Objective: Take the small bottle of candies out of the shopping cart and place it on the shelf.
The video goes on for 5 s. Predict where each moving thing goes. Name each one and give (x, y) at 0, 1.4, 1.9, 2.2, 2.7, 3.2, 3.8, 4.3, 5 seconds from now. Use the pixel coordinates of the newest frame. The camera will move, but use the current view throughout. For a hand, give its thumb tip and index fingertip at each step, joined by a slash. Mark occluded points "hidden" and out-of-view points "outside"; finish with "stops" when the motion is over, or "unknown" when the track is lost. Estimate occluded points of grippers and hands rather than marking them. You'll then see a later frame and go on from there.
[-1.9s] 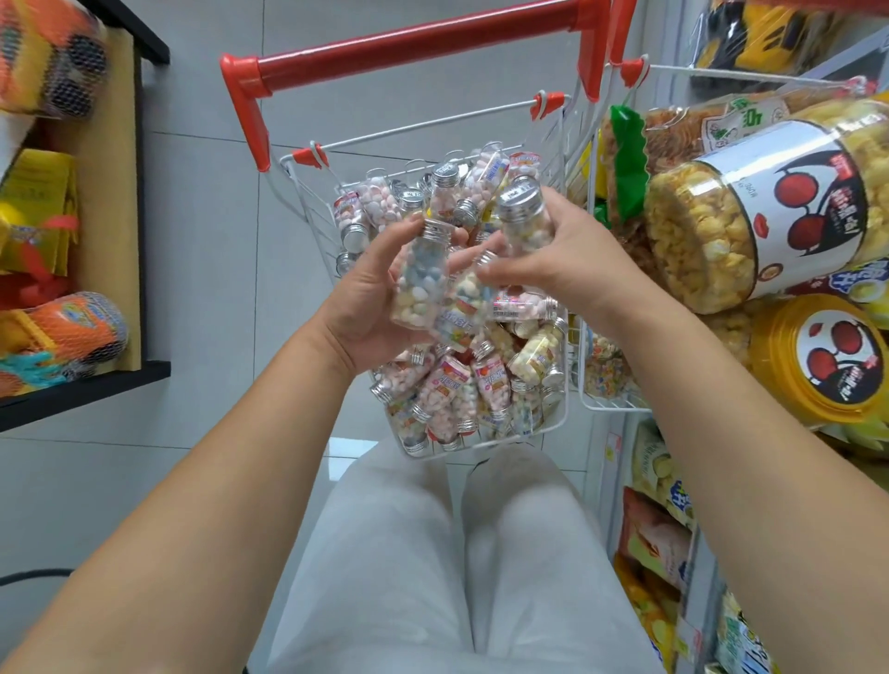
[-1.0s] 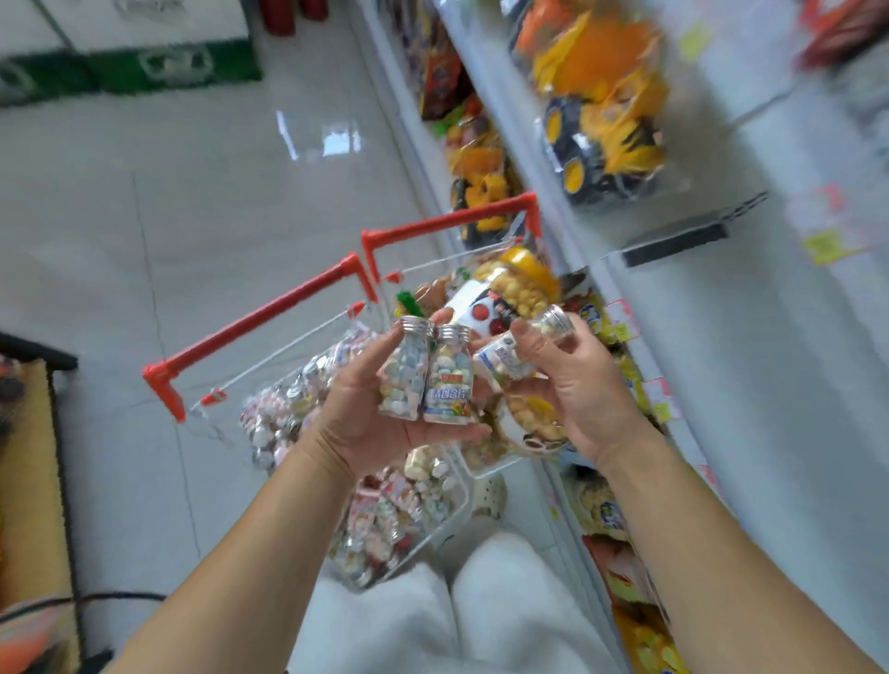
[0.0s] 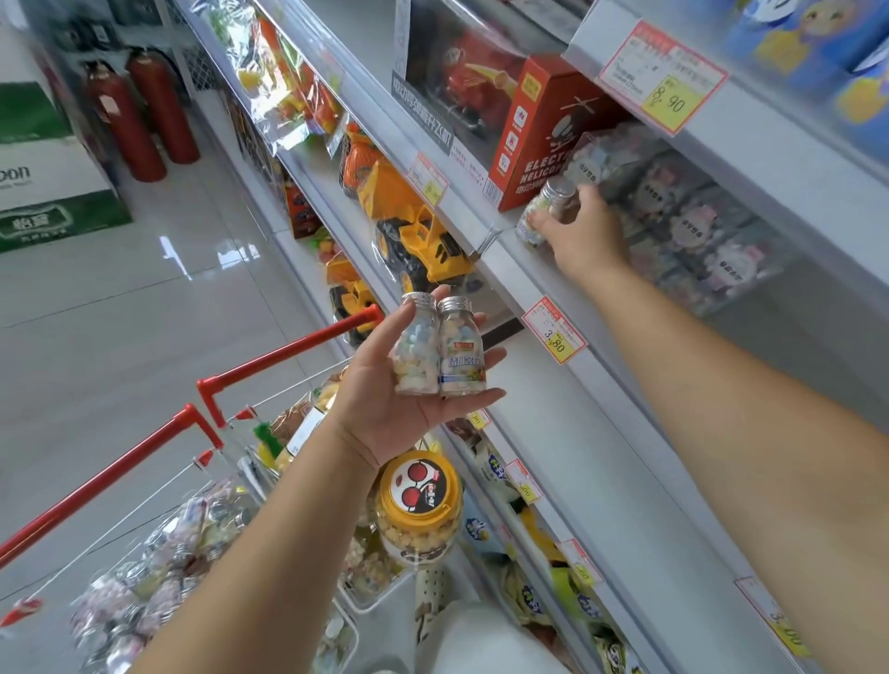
small bottle of pastel candies: (461, 347) (571, 244) (560, 232) (560, 232) (560, 232) (560, 232) (560, 232) hidden hidden
small bottle of pastel candies: (417, 345) (451, 323) (488, 326) (523, 317) (551, 313) (588, 263) (572, 265) hidden hidden
left hand: (432, 312)/(468, 299) (449, 277)/(481, 300) (497, 329)/(489, 283) (533, 340)/(516, 280) (527, 325)/(526, 296) (493, 318)/(497, 298) (357, 382)/(370, 368) (175, 648)/(188, 632) outside
right hand: (533, 207)/(557, 199) (575, 229)/(597, 208) (576, 232)/(580, 241) (544, 299)/(545, 275) (570, 299)/(571, 280) (576, 258)/(603, 232) (502, 339)/(505, 327) (299, 610)/(299, 593) outside/(342, 649)

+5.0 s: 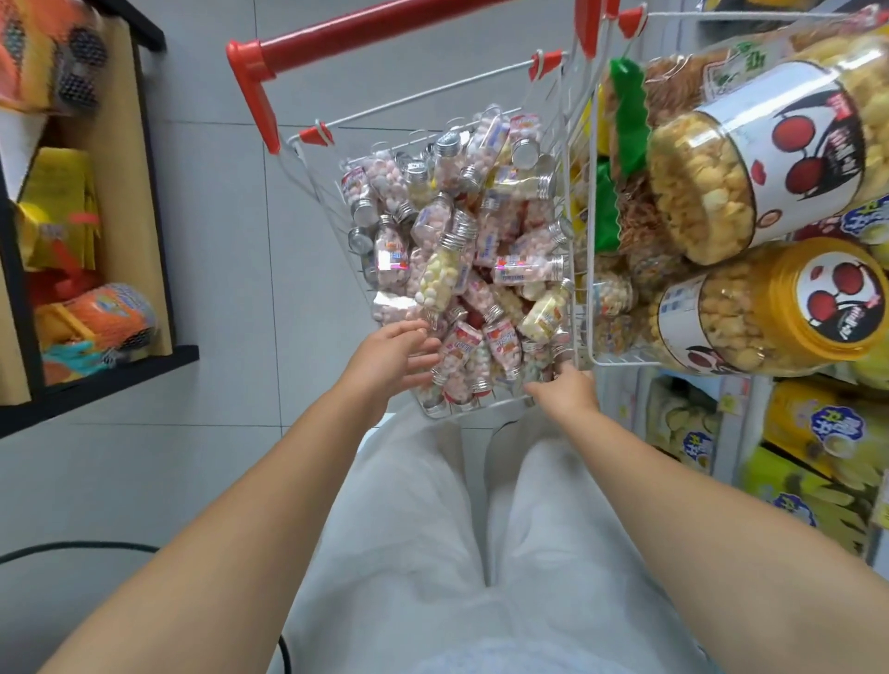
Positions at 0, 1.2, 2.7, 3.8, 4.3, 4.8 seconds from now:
small bottle of pastel candies: hidden (370, 334) (349, 355) (360, 378) (355, 379) (548, 342)
small bottle of pastel candies: hidden hidden (422, 391) (422, 391) (427, 395) (661, 367)
small bottle of yellow candies: (439, 275) (431, 279) (507, 222) stops
small bottle of yellow candies: (543, 314) (543, 314) (523, 332) (527, 314) stops
left hand: (419, 336)/(428, 328) (381, 311)/(388, 307) (359, 325)/(360, 327) (374, 351)/(375, 353) (375, 351)/(378, 355) (590, 297)/(616, 308)
right hand: (529, 384)/(550, 376) (418, 249)/(457, 235) (516, 329)/(547, 301) (419, 411)/(414, 409) (430, 415)/(448, 413) (711, 386)/(714, 342)

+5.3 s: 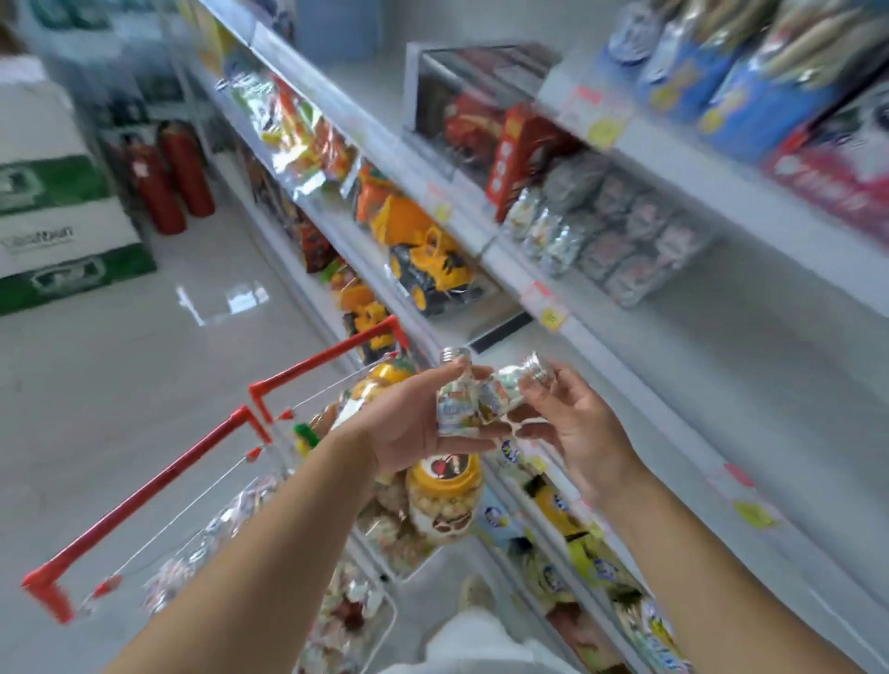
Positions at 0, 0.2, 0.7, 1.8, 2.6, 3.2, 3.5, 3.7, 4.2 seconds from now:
small bottle of pastel candies: (457, 395) (510, 343) (510, 329) (618, 288) (608, 287) stops
small bottle of pastel candies: (513, 386) (610, 314) (590, 269) stops
small bottle of pink candies: (319, 553) (319, 553) (319, 553) (319, 553) (319, 553) (319, 553) (315, 559) (286, 598) (214, 666)
left hand: (474, 364)/(499, 377) (522, 315)/(539, 325) (531, 337)/(528, 324) (543, 318)/(535, 297) (301, 466)/(309, 449) (218, 628)/(223, 619) (228, 640)/(228, 633) (240, 607)/(248, 609) (189, 668)/(195, 664)
right hand: (529, 375)/(526, 359) (622, 303)/(634, 285) (591, 269)/(603, 249) (609, 291)/(629, 276) (410, 435)/(405, 422) (316, 535)/(331, 523) (310, 540)/(320, 536) (283, 572)/(284, 564) (237, 586)/(249, 559)

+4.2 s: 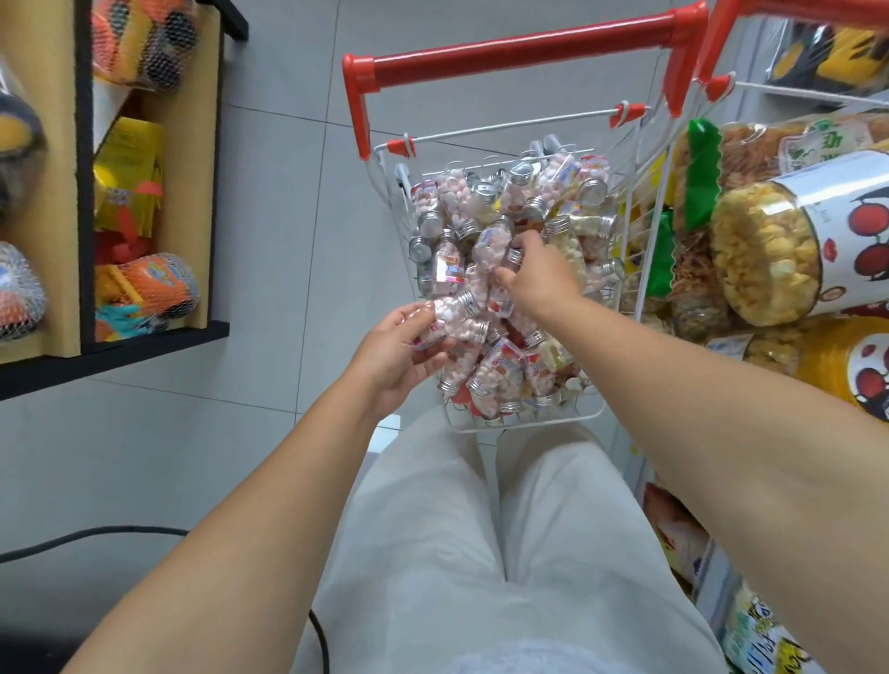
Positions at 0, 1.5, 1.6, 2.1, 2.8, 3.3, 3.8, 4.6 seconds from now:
small bottle of pink candies: (442, 320) (582, 227) (684, 220) hidden hidden hidden hidden hidden
small bottle of pink candies: (504, 278) (571, 305) (666, 310) hidden hidden hidden hidden hidden
small bottle of pink candies: hidden (689, 297) (804, 315) hidden hidden hidden hidden hidden
left hand: (433, 314)/(437, 313) (568, 225)/(588, 257) (700, 214)/(713, 256) unknown
right hand: (498, 267)/(519, 247) (750, 303)/(772, 285) outside unknown

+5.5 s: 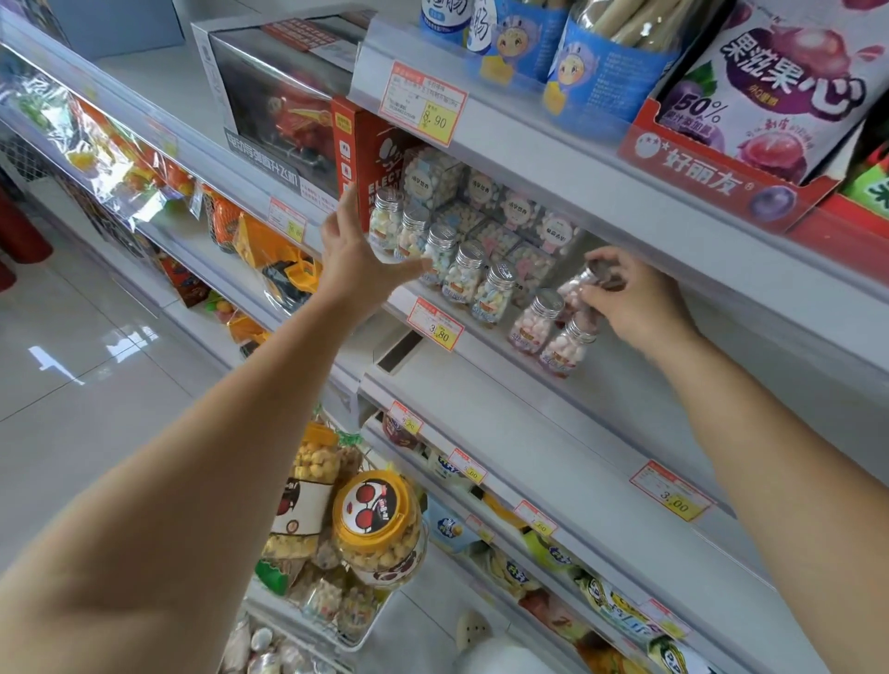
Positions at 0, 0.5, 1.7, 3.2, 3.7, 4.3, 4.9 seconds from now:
small bottle of pink candies: (583, 283) (557, 282) hidden hidden hidden hidden hidden
left hand: (431, 263)/(359, 187) (435, 271)/(389, 181) (312, 358)/(288, 292) outside outside outside outside
right hand: (580, 294)/(580, 269) (556, 280)/(549, 261) (391, 292)/(379, 282) outside outside outside outside

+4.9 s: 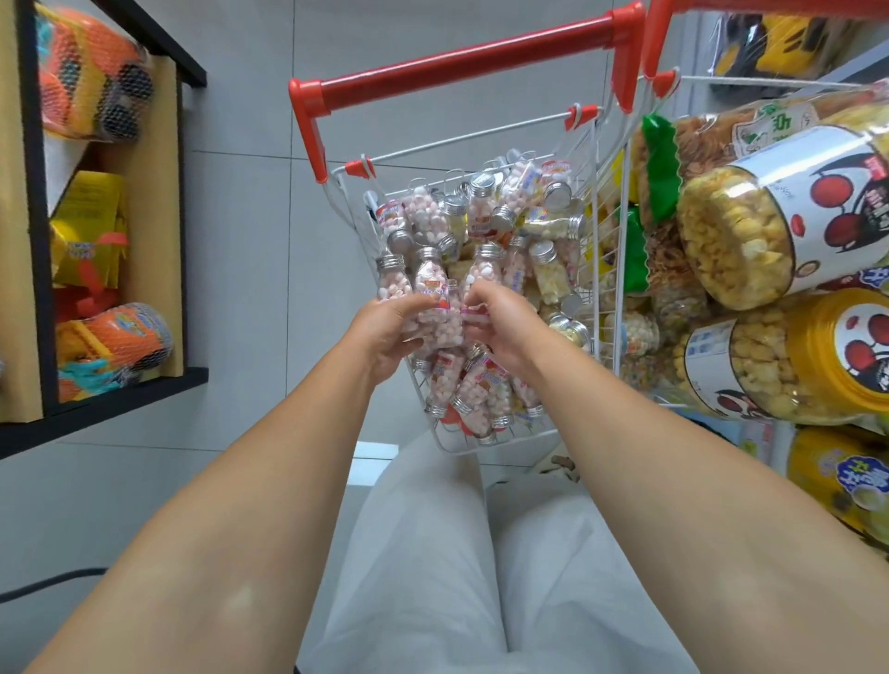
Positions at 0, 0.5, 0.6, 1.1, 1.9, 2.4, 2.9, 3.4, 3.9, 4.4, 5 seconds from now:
small bottle of pink candies: (393, 281) (494, 219) (564, 203) hidden hidden hidden hidden hidden hidden hidden hidden
small bottle of pink candies: (483, 272) (662, 252) (757, 249) hidden hidden hidden hidden hidden hidden hidden hidden
small bottle of pink candies: (431, 278) (581, 213) (686, 192) hidden hidden hidden hidden hidden hidden hidden hidden
left hand: (437, 306)/(434, 304) (608, 270)/(614, 273) (740, 264)/(732, 271) unknown
right hand: (467, 308)/(467, 306) (611, 286)/(623, 270) (728, 278)/(690, 266) unknown

